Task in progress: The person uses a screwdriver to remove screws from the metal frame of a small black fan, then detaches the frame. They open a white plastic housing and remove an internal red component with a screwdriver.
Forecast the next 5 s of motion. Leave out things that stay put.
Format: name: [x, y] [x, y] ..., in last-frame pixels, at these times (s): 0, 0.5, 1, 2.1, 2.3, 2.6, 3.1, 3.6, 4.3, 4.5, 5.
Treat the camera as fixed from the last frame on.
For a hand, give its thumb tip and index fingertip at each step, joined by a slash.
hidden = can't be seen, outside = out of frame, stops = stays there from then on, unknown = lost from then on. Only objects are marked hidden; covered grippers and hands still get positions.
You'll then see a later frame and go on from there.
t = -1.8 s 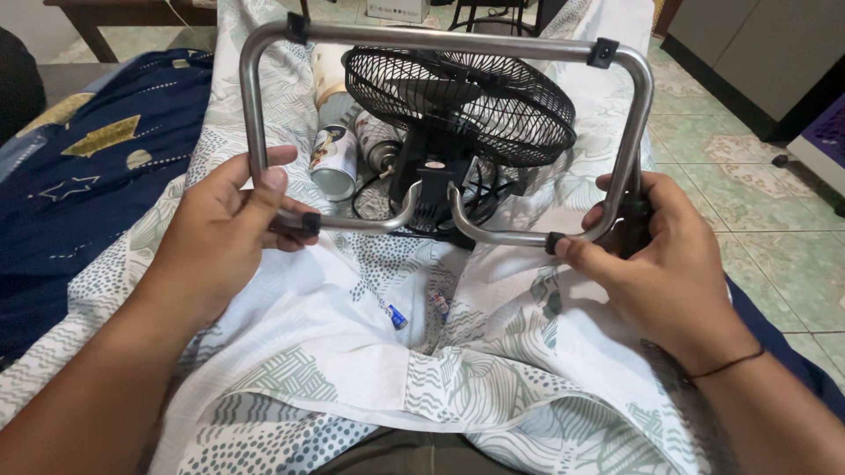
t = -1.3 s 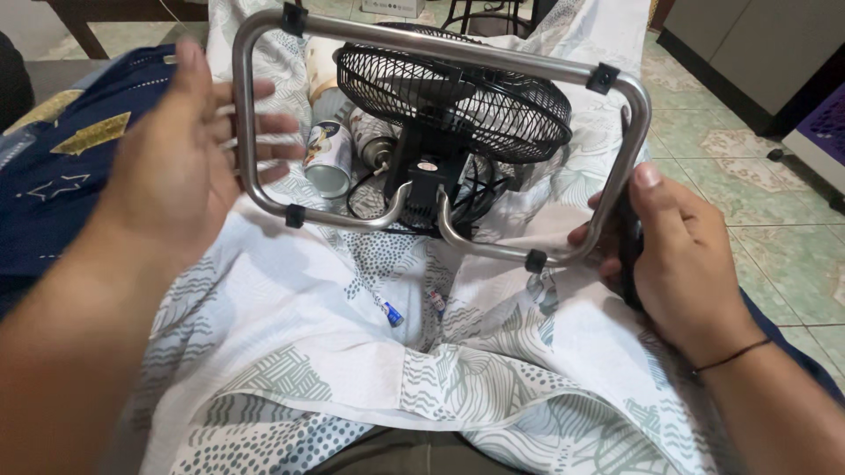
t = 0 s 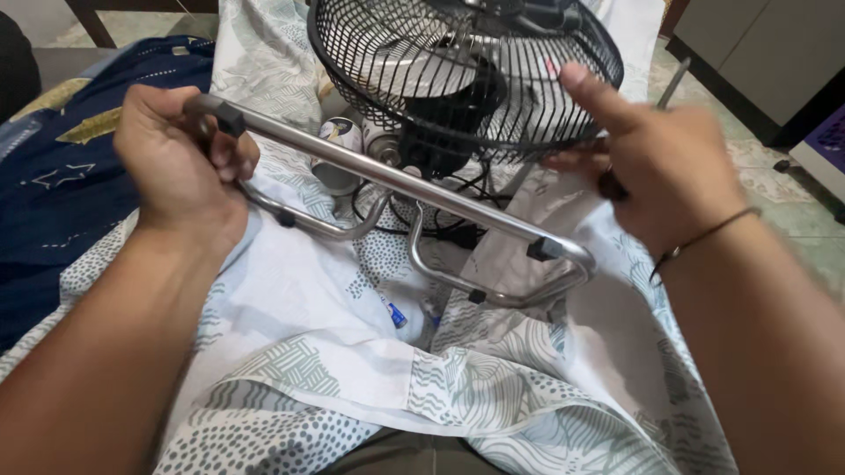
small black fan with metal stand: [446, 119] [443, 142] [453, 126] [341, 84] [298, 73] [302, 76] [395, 120] [395, 121] [391, 133] [391, 129] [371, 111]
black-handled screwdriver: [623, 165] [621, 154] [634, 134] [538, 157] [441, 173] [388, 165] [513, 188] [506, 251] [468, 313] stops
left hand: [167, 85]/[200, 130] [380, 74]/[384, 58] [453, 70]/[376, 95] [16, 6]/[53, 79] [1, 62]/outside outside/[58, 146] [147, 4]/[210, 115] outside/[208, 78] [180, 8]/[206, 106] [186, 15]/[212, 102] [134, 6]/[189, 101]
right hand: [576, 75]/[591, 134] [560, 114]/[561, 158] [575, 121]/[594, 115] [498, 108]/[490, 121] [424, 122]/[417, 134] [364, 155]/[357, 162] [499, 219]/[496, 211] [492, 292]/[463, 255] [451, 102]/[454, 80] [469, 77]/[463, 72] [477, 99]/[469, 98]

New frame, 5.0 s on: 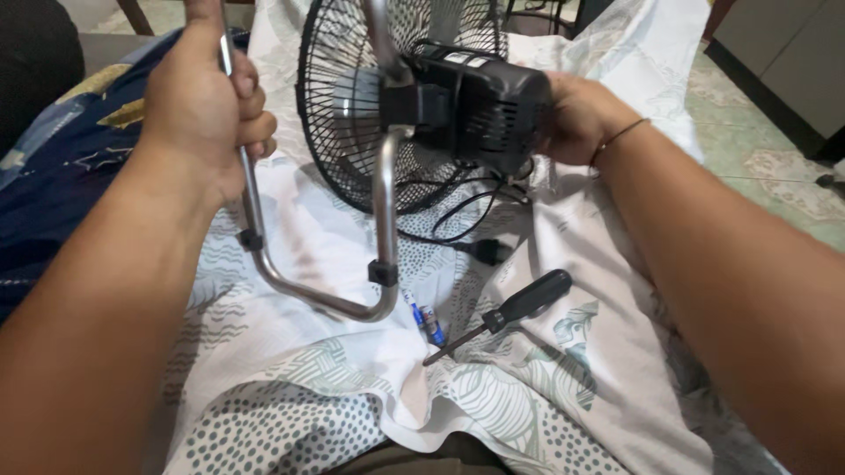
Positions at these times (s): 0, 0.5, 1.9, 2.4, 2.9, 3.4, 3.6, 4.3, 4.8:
small black fan with metal stand: [409, 103] [392, 89] [399, 78] [437, 97] [436, 100] [435, 103] [432, 47] [444, 101] [436, 69]
left hand: outside/[233, 85] [144, 32]/[214, 114] outside/[220, 69] outside/[265, 26] unknown
right hand: [514, 97]/[506, 95] [504, 110]/[480, 131] [482, 180]/[448, 175] [484, 81]/[484, 75] [506, 67]/[510, 72] [498, 60]/[520, 77] [497, 55]/[523, 75] [502, 54]/[522, 73] [571, 34]/[566, 48]

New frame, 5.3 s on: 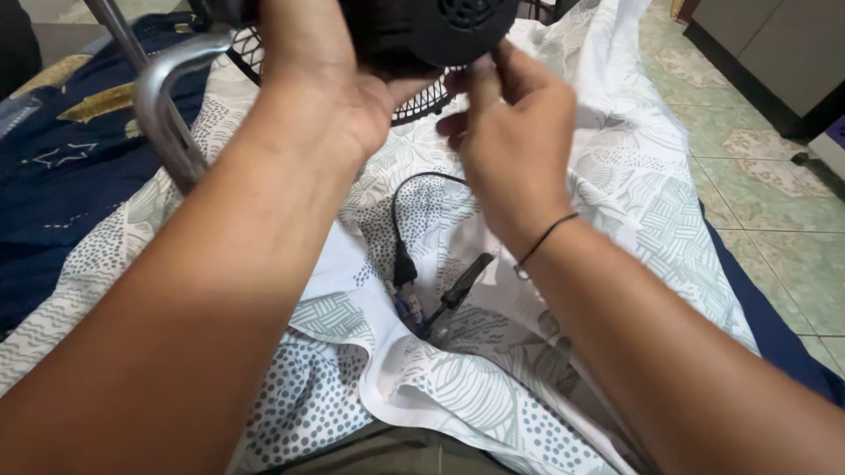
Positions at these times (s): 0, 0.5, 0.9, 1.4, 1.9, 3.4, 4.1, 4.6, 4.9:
small black fan with metal stand: [370, 29] [404, 65] [417, 71] [421, 89] [429, 70] [408, 11] [479, 72] [475, 75] [454, 75]
left hand: outside [433, 36]/[464, 63] [448, 69]/[473, 109] [456, 97]/[477, 122] [440, 76]/[454, 88] outside [415, 60]/[521, 60] [443, 87]/[472, 93] [352, 1]/[327, 3]
right hand: [478, 60]/[457, 65] [414, 213]/[415, 206] [419, 192]/[422, 192] [475, 113]/[491, 93] [515, 75]/[532, 79] [466, 91]/[490, 97] [517, 136]/[487, 136] [522, 62]/[496, 101] outside/[479, 43]

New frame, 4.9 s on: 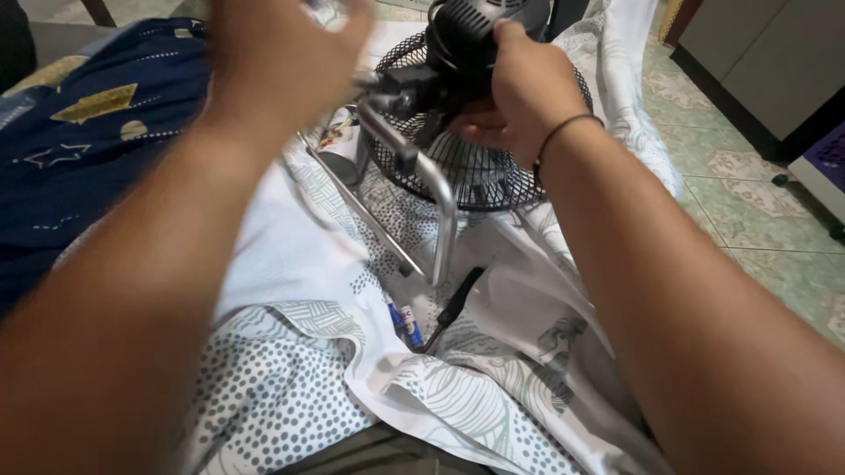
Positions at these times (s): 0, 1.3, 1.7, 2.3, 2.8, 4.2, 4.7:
small black fan with metal stand: [456, 92] [523, 65] [564, 17] [527, 12] [504, 9] outside [466, 37]
white plastic hinged dispenser housing: hidden hidden hidden [434, 12] [434, 12] outside outside
white aerosol can with red-brown label: [537, 157] [537, 157] [537, 157] [537, 157] [426, 87] [375, 152] [375, 152]
right hand: [508, 23]/[480, 63] outside/[605, 10] unknown

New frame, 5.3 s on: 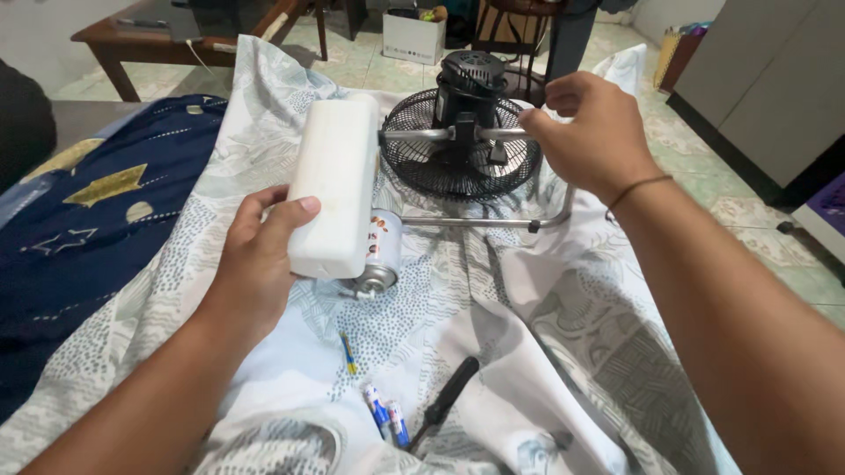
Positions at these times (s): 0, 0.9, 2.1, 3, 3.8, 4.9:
white plastic hinged dispenser housing: [334, 187] [449, 390] [435, 394] [398, 474] [436, 378] [383, 431]
left hand: [305, 202]/[299, 189] [427, 354]/[389, 245] [408, 285]/[414, 239] [417, 306]/[422, 278] [276, 223]/[354, 209] [286, 205]/[358, 201]
right hand: [525, 113]/[550, 92] [429, 335]/[430, 280] [466, 271]/[449, 270] [399, 387]/[423, 297] [575, 269]/[570, 210] [454, 333]/[431, 307]

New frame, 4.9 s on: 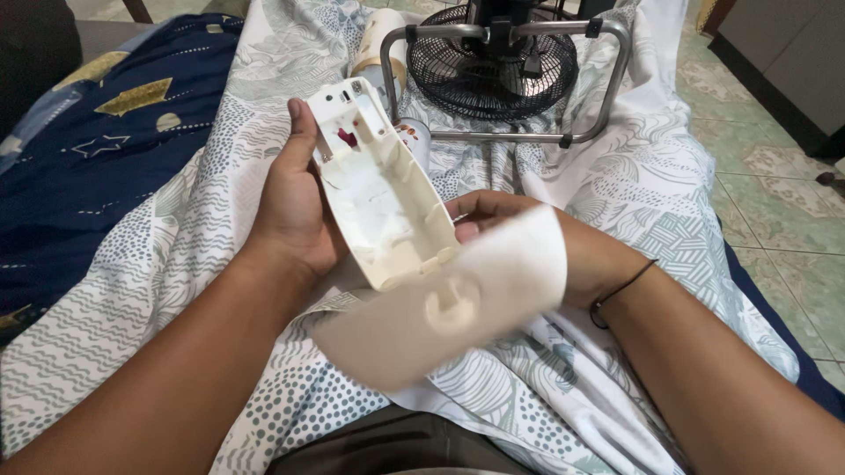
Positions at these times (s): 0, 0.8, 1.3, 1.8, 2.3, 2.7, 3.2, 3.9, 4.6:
white plastic hinged dispenser housing: [403, 244] [423, 262] [436, 223] [436, 228] [430, 240] [429, 245] [335, 183] [374, 221] [387, 248]
left hand: [292, 106]/[367, 109] [310, 100]/[387, 107] [333, 125]/[382, 125] [338, 124]/[388, 129] [337, 112]/[397, 105] [338, 111]/[397, 104] [275, 101]/[346, 100] [284, 97]/[359, 107] [310, 116]/[387, 119]
right hand: [469, 235]/[444, 223] [484, 265]/[444, 234] [499, 192]/[468, 203] [488, 216]/[463, 201] [471, 228]/[453, 184] [470, 227]/[452, 180] [497, 219]/[486, 200] [457, 318]/[454, 293] [499, 252]/[500, 236]

